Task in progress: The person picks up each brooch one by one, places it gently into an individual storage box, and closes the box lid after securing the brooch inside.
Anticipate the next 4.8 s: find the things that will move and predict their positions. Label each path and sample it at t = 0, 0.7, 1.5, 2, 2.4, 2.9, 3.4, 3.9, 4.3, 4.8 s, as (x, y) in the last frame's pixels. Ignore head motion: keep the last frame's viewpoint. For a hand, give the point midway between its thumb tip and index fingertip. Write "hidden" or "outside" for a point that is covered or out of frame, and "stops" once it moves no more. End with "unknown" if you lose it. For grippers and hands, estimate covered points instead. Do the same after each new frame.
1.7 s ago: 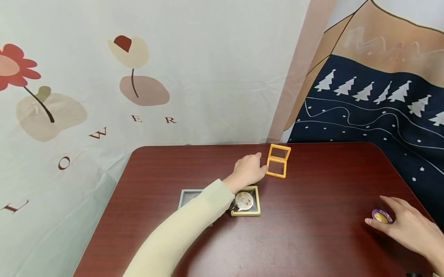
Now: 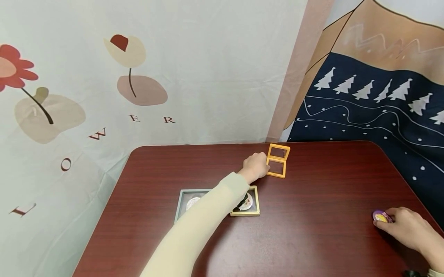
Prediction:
orange hinged storage box: (277, 162) (279, 167) (281, 173) (282, 176) (283, 178) (283, 181) (285, 185) (287, 189) (288, 191) (288, 192)
round purple and yellow brooch: (382, 218) (381, 205) (369, 194) (360, 191) (348, 190) (330, 189) (316, 189) (304, 191) (295, 195) (288, 196)
left hand: (262, 169) (263, 175) (265, 181) (267, 183) (268, 187) (268, 191) (268, 193) (271, 200) (272, 203) (271, 205)
right hand: (379, 222) (378, 206) (365, 195) (354, 192) (342, 191) (324, 191) (310, 190) (298, 193) (289, 195) (284, 196)

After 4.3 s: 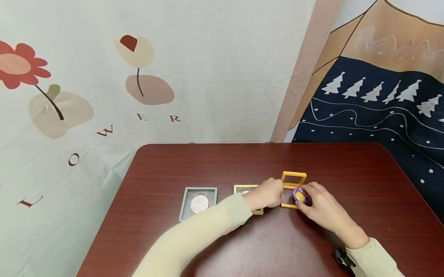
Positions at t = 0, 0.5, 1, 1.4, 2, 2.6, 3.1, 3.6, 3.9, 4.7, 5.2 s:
round purple and yellow brooch: (300, 195) (293, 197) stops
right hand: (294, 196) (288, 196) (287, 199) (286, 199) (297, 188) (296, 176) (298, 181) (299, 191) (297, 196) (297, 206) (296, 207)

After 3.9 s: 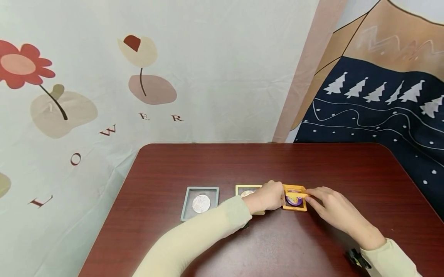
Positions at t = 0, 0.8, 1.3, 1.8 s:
right hand: (299, 197) (298, 206) (298, 208) (298, 210)

